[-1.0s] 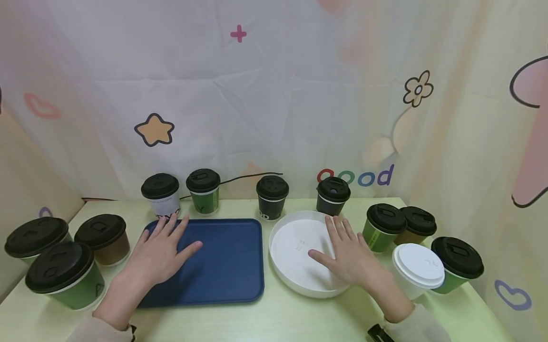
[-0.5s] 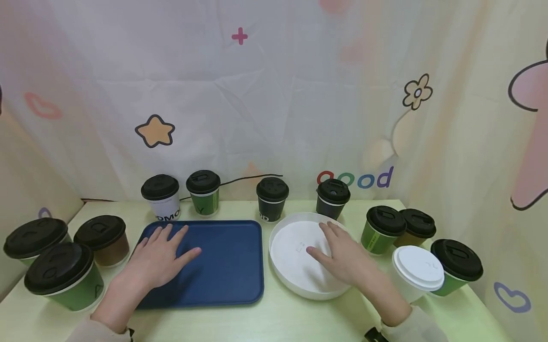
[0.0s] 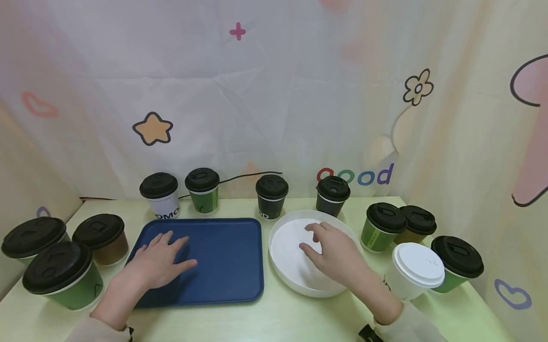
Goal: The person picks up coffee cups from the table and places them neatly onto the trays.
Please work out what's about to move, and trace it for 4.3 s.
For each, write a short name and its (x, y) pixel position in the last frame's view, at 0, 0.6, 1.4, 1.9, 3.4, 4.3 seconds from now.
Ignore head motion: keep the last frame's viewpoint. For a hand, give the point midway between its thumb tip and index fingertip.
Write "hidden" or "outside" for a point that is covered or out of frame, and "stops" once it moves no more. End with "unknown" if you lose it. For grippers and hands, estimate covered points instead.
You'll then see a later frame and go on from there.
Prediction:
blue rectangular tray: (196, 261) (196, 261) (196, 261) (195, 262) (194, 276) (193, 276)
left hand: (199, 245) (198, 256) unknown
right hand: (302, 234) (276, 258) (259, 276) (261, 278) (264, 300) (264, 299)

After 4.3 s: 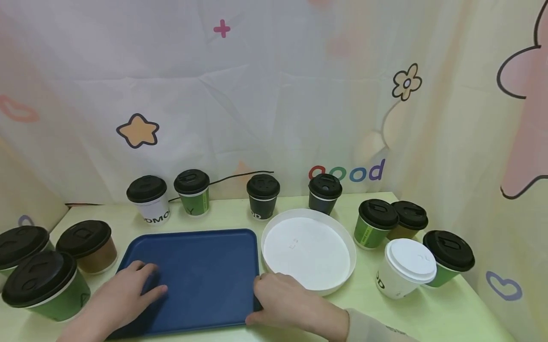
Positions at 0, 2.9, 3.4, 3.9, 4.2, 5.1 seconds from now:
green cup with black lid: (48, 287) hidden hidden (70, 282) (95, 273) (172, 256)

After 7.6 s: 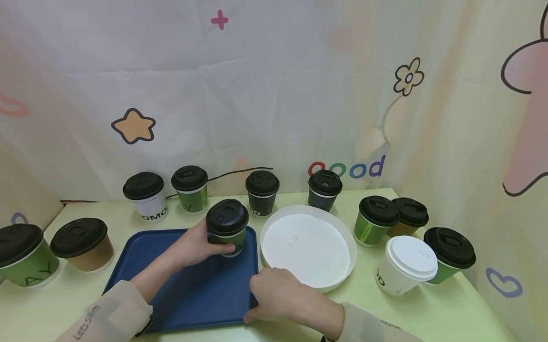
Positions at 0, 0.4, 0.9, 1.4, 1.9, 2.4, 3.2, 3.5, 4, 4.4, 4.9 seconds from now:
left hand: (237, 225) (236, 227) (226, 230) (198, 230) (168, 244) (138, 253) (102, 273) (99, 266) (103, 242) (105, 233) (108, 230)

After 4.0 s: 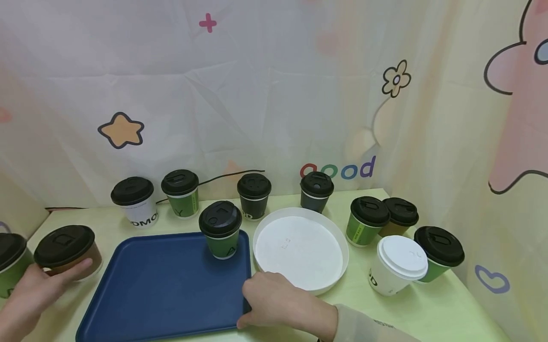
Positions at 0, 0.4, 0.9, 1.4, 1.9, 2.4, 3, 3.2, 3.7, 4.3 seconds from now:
brown cup with black lid: (69, 253) (71, 251) (75, 246) (115, 244) (154, 249) (174, 247) (179, 239) stops
left hand: (90, 249) (92, 240) (95, 237) (127, 238) (165, 242) (184, 241) (191, 236) (193, 235) (180, 240) (152, 249)

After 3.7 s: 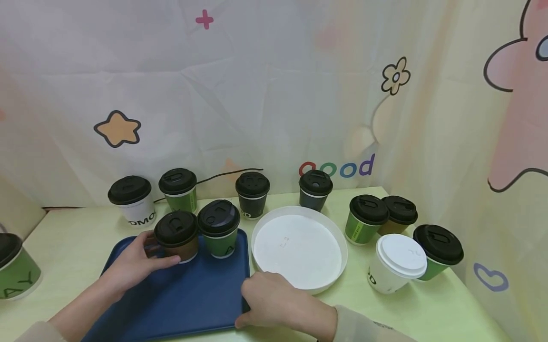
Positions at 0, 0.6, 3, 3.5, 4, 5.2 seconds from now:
green cup with black lid: (13, 267) (13, 267) hidden hidden hidden (96, 244)
left hand: (178, 239) (150, 248) unknown

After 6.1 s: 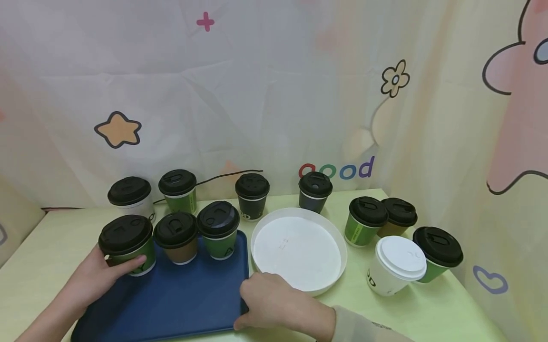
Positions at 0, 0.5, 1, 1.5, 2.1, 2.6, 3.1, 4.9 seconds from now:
left hand: (145, 237) (150, 232) (150, 233) (134, 248) (111, 236) (117, 221) (125, 216) unknown

